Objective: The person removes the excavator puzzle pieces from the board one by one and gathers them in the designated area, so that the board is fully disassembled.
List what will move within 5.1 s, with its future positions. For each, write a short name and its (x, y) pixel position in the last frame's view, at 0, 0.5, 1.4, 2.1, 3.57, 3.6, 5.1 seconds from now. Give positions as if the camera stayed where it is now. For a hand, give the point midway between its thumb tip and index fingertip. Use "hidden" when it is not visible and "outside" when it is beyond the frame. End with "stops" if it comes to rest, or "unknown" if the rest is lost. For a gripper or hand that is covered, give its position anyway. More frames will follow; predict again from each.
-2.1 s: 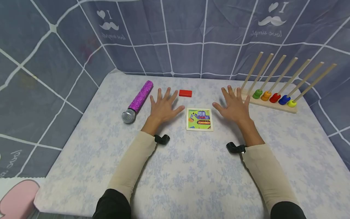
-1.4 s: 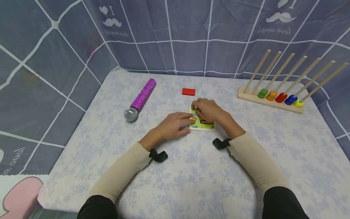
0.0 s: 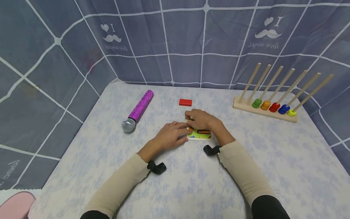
green top-left corner puzzle piece: hidden (191, 119) (195, 119) (227, 118) stops
right hand: (186, 122) (185, 123) (190, 118) (228, 114) (193, 123) (193, 124) (197, 120)

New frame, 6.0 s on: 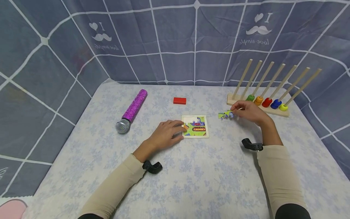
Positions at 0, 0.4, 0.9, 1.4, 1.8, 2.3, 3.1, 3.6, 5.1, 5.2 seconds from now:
green top-right corner puzzle piece: (202, 120) (202, 120) (202, 120) (202, 120) (202, 120) (202, 120) (202, 120) (203, 119) (247, 116) (246, 116)
right hand: (230, 112) (234, 115) (234, 114) (233, 114) (233, 114) (214, 115) (198, 119) (198, 121) (242, 117) (242, 117)

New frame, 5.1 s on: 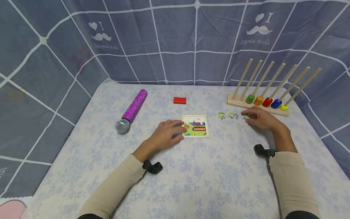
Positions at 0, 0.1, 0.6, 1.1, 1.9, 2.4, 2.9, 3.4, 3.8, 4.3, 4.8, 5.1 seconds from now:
orange bucket puzzle piece: (188, 126) (188, 126) (188, 126) (188, 126) (188, 125) (188, 125) (187, 125) (189, 118) (220, 123) (223, 124) stops
right hand: (242, 117) (242, 117) (241, 117) (203, 116) (185, 126) (185, 126) (186, 125) (191, 117) (220, 120) (225, 122) stops

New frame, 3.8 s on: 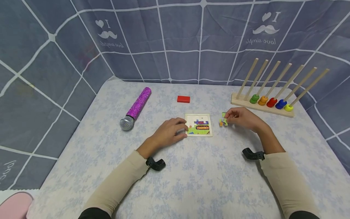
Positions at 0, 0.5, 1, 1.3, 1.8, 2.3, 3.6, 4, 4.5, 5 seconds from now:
purple and red center puzzle piece: (199, 125) (199, 125) (199, 125) (199, 125) (199, 125) (198, 124) (200, 122) (200, 120) (240, 125) (239, 125)
right hand: (224, 119) (228, 122) (229, 122) (229, 123) (224, 119) (196, 123) (196, 123) (199, 117) (239, 119) (239, 121)

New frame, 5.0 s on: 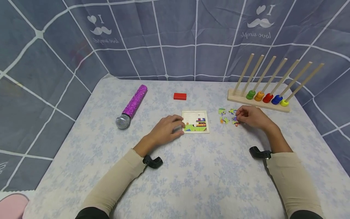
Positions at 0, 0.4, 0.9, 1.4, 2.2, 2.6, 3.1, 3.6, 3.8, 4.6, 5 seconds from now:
purple and red edge puzzle piece: (202, 122) (202, 122) (202, 122) (202, 122) (202, 121) (212, 111) (246, 119) stops
right hand: (236, 117) (236, 118) (233, 112) (201, 119) (199, 120) (210, 110) (245, 115) (247, 117) (247, 117) (229, 112) (194, 119)

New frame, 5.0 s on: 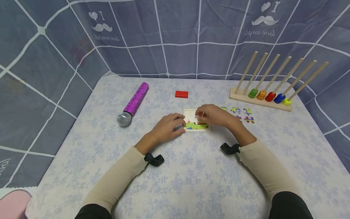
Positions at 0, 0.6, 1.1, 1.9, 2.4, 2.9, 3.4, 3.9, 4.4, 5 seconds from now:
green and blue corner puzzle piece: (189, 127) (189, 127) (189, 126) (189, 126) (206, 114) (228, 127) (227, 129) (226, 129) (226, 129) hidden
right hand: (196, 118) (188, 122) (188, 123) (188, 122) (205, 111) (229, 123) (226, 126) (226, 127) (218, 121) (196, 126)

